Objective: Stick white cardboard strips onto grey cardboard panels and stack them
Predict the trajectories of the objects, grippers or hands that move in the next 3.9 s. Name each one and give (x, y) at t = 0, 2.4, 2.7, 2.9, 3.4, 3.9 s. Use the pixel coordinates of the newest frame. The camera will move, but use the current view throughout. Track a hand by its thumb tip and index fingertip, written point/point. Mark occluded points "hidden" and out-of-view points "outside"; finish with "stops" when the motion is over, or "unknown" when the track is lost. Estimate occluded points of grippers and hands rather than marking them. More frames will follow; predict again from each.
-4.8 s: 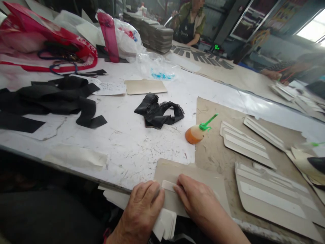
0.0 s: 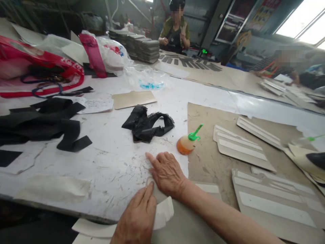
wide white cardboard strip: hidden outside (172, 213) (167, 213) (181, 212) (183, 211)
bunch of white cardboard strips: (122, 227) hidden outside outside (121, 243) (121, 243)
right hand: (152, 170)/(148, 157) outside/(184, 243) (179, 213)/(174, 213) (167, 208)/(159, 199) (166, 203)/(160, 197) (166, 202)/(161, 198)

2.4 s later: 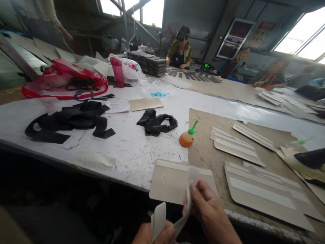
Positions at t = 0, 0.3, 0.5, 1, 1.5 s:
wide white cardboard strip: (189, 197) (174, 179) (171, 181) (180, 180) (182, 180)
bunch of white cardboard strips: hidden (117, 210) (132, 196) (139, 195) (139, 194)
right hand: (186, 186)/(182, 190) (179, 178)/(176, 180) (171, 177)/(165, 173) stops

